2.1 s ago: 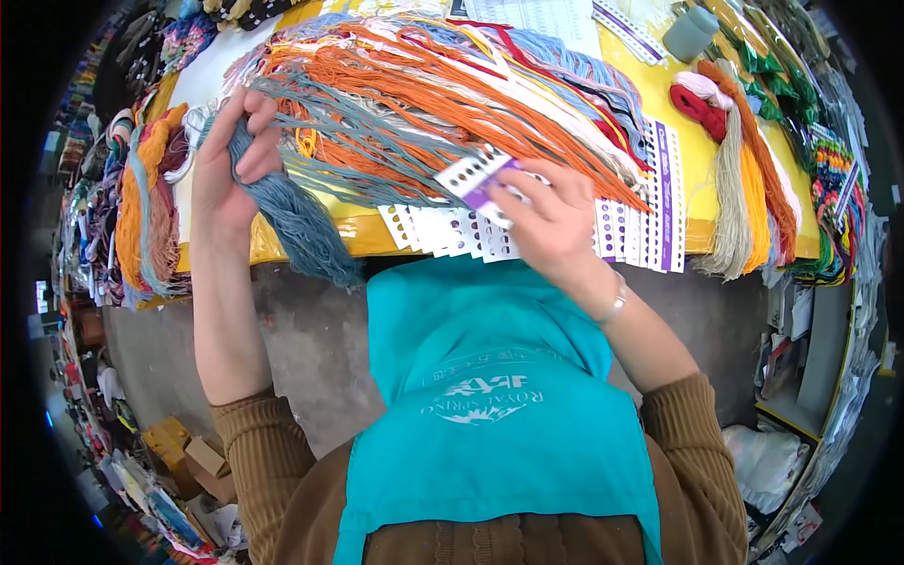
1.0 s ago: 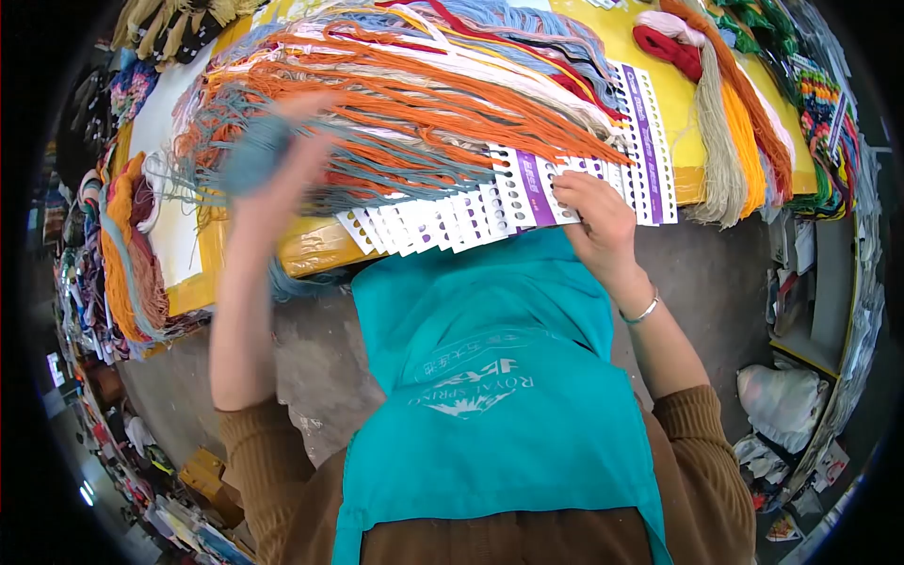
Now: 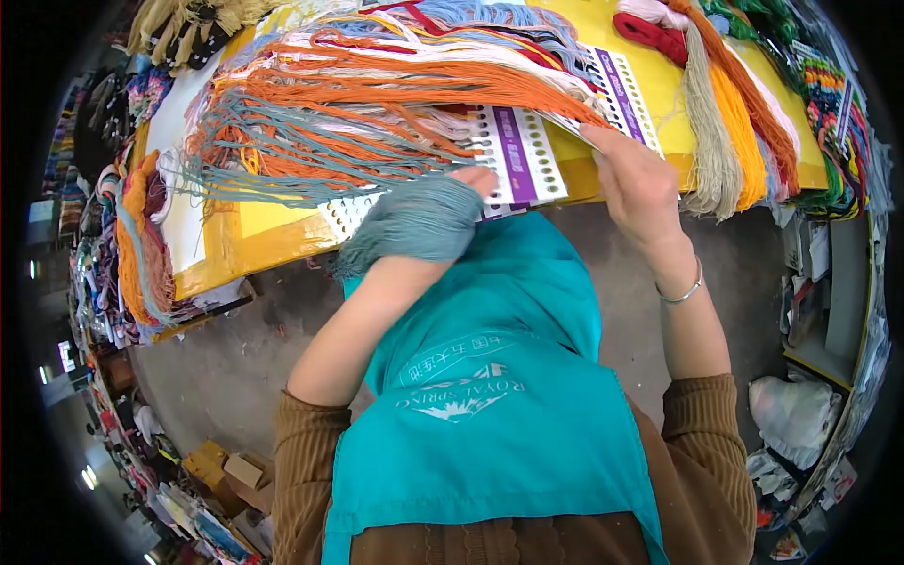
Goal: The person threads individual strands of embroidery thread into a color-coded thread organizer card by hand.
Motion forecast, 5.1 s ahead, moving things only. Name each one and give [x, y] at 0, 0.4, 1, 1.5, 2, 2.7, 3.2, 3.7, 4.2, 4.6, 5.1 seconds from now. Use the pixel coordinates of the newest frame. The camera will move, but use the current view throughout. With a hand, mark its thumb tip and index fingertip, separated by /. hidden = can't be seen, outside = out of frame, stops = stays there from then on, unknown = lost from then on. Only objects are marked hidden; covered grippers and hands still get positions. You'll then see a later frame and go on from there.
blue-gray thread bundle: [417, 219] [415, 228] [342, 245] [345, 244] [339, 235] [337, 230] [335, 230] [341, 227] [341, 241] [266, 287] [212, 339]
blue-gray thread strand: hidden hidden hidden [372, 201] [381, 202] [386, 211] [382, 213] [389, 211] [409, 228] [450, 246] [720, 245]
left hand: [463, 205]/[489, 177] [469, 208]/[479, 189] [326, 199]/[394, 178] [329, 195]/[399, 176] [368, 218]/[382, 181] [363, 219]/[383, 180] [369, 221]/[381, 180] [376, 213]/[387, 183] [373, 241]/[397, 217] [179, 274]/[175, 287] [124, 355]/[118, 316]
right hand: [600, 161]/[590, 140] [560, 208]/[550, 188] [373, 222]/[369, 223] [377, 231]/[375, 226] [400, 215]/[404, 213] [406, 212]/[407, 210] [399, 218]/[399, 218] [402, 215]/[404, 214] [433, 233]/[434, 234] [672, 184]/[676, 206] [850, 196]/[849, 179]

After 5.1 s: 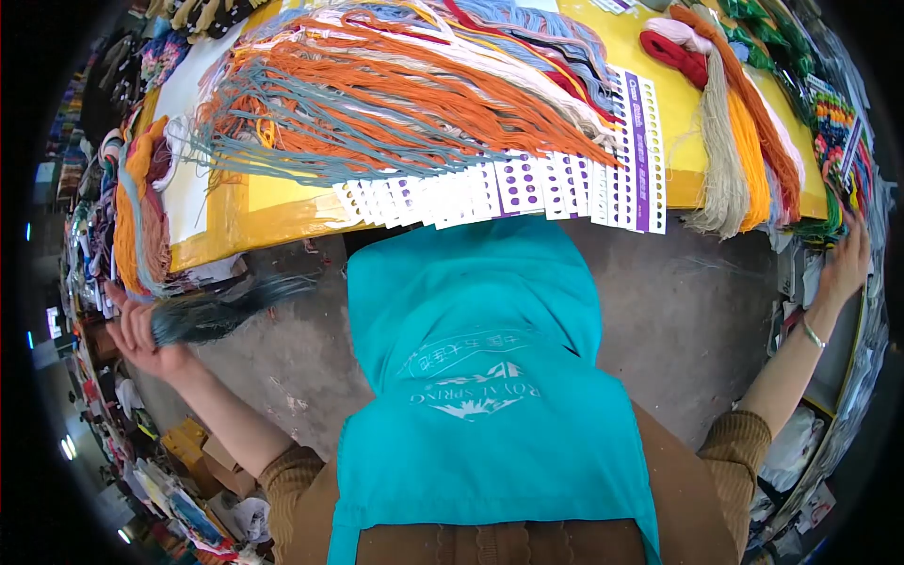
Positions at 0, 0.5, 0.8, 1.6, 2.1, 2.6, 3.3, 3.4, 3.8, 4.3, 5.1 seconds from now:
blue-gray thread bundle: [209, 314] [443, 194] [446, 188] [433, 199] [439, 187] [438, 189] [436, 186] [435, 187] [430, 172] [450, 178] [256, 165]
blue-gray thread strand: [720, 263] [710, 202] [683, 197] [677, 205] [667, 193] [665, 189] [661, 186] [661, 187] [663, 193] [636, 188] [409, 142]
left hand: [114, 323]/[112, 280] [526, 171]/[533, 158] [532, 153]/[538, 162] [543, 162]/[538, 166] [546, 162]/[538, 171] [543, 165]/[540, 168] [538, 156]/[541, 158] [539, 157]/[542, 158] [516, 156]/[516, 160] [549, 160]/[546, 180] [213, 55]/[228, 50]
right hand: [849, 227]/[850, 211] [583, 183]/[555, 132] [571, 166]/[562, 151] [565, 146]/[561, 146] [560, 151]/[556, 149] [558, 145]/[554, 144] [558, 158]/[556, 156] [557, 158]/[555, 157] [543, 164]/[548, 158] [544, 145]/[545, 144] [554, 155]/[549, 148]

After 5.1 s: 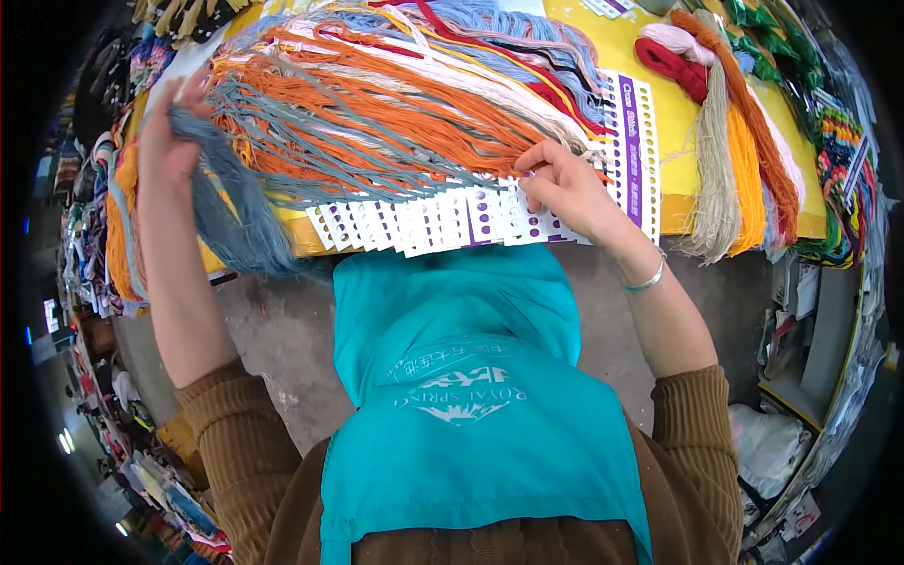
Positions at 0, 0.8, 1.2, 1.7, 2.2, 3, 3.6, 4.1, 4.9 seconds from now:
blue-gray thread bundle: [230, 191] [364, 202] [367, 200] [364, 190] [235, 240] [147, 281] [439, 177] [425, 194] [434, 185]
blue-gray thread strand: [381, 162] [297, 101] [297, 101] [297, 101] hidden hidden hidden hidden hidden
blue-gray thread strand: hidden hidden [409, 151] [418, 155] [557, 182] [720, 208] [677, 208] [664, 202] [668, 202]
left hand: [180, 82]/[197, 74] [367, 145]/[431, 135] [374, 146]/[433, 138] [389, 147]/[437, 140] [143, 188]/[139, 212] [49, 250]/[52, 236] [523, 189]/[520, 188] [501, 177]/[509, 187] [522, 182]/[522, 189]
right hand: [527, 184]/[524, 173] [403, 179]/[400, 179] [438, 165]/[435, 167] [427, 180]/[426, 168] [808, 135]/[804, 143] unknown

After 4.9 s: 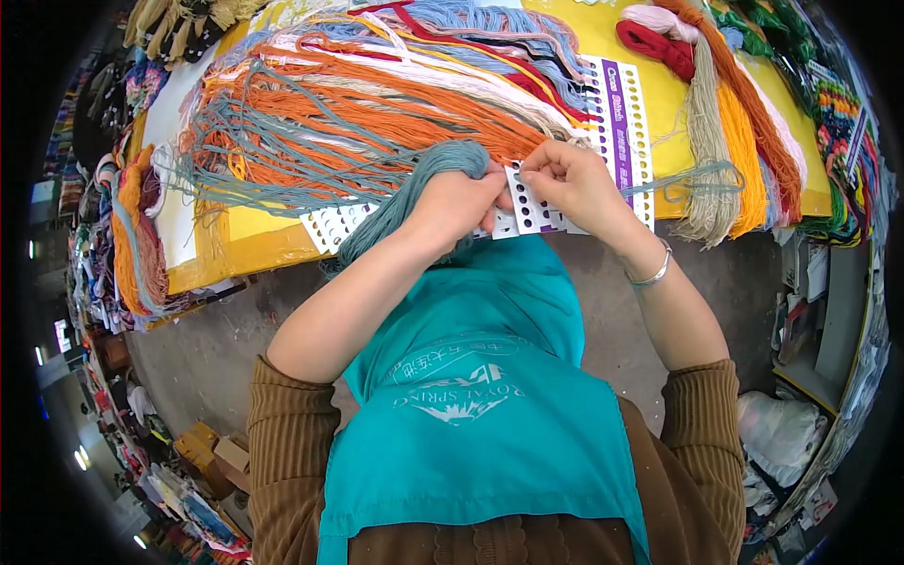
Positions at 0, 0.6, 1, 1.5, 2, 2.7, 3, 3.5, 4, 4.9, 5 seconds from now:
blue-gray thread bundle: [417, 184] [423, 182] [385, 219] [221, 216] [355, 218] [366, 190] [370, 188] [361, 188] [214, 292] [338, 172] [340, 172]
white and purple thread organizer card: [533, 202] [530, 210] [526, 207] [492, 208] hidden hidden hidden hidden hidden hidden hidden
blue-gray thread strand: [657, 184] [660, 180] [459, 168] [371, 158] hidden hidden hidden hidden hidden hidden hidden
blue-gray thread strand: hidden hidden hidden hidden hidden [418, 173] [424, 177] [421, 210] [629, 119] [671, 181] [669, 185]
left hand: [504, 175]/[506, 181] [516, 178]/[515, 200] [388, 138]/[377, 166] [170, 130]/[195, 106] [337, 163]/[405, 143] [407, 182]/[418, 145] [413, 181]/[422, 146] [404, 186]/[419, 168] [109, 299]/[110, 307] [524, 159]/[523, 167] [519, 153]/[521, 167]
right hand: [527, 180]/[531, 176] [515, 167]/[523, 163] [518, 174]/[521, 161] [526, 179]/[522, 161] [378, 200]/[379, 198] [430, 190]/[431, 187] [444, 178]/[441, 184] [435, 200]/[433, 202] [839, 91]/[837, 96] [534, 182]/[518, 144] [538, 174]/[527, 150]

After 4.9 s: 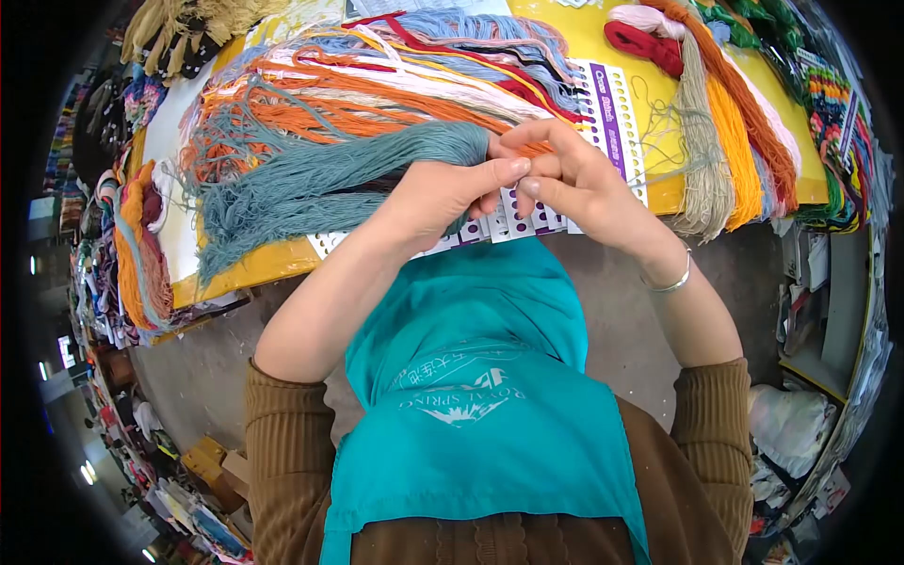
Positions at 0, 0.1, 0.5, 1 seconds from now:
right hand: [528, 183]/[511, 147] [532, 175]/[521, 153] [547, 171]/[548, 168] [544, 171]/[545, 170]

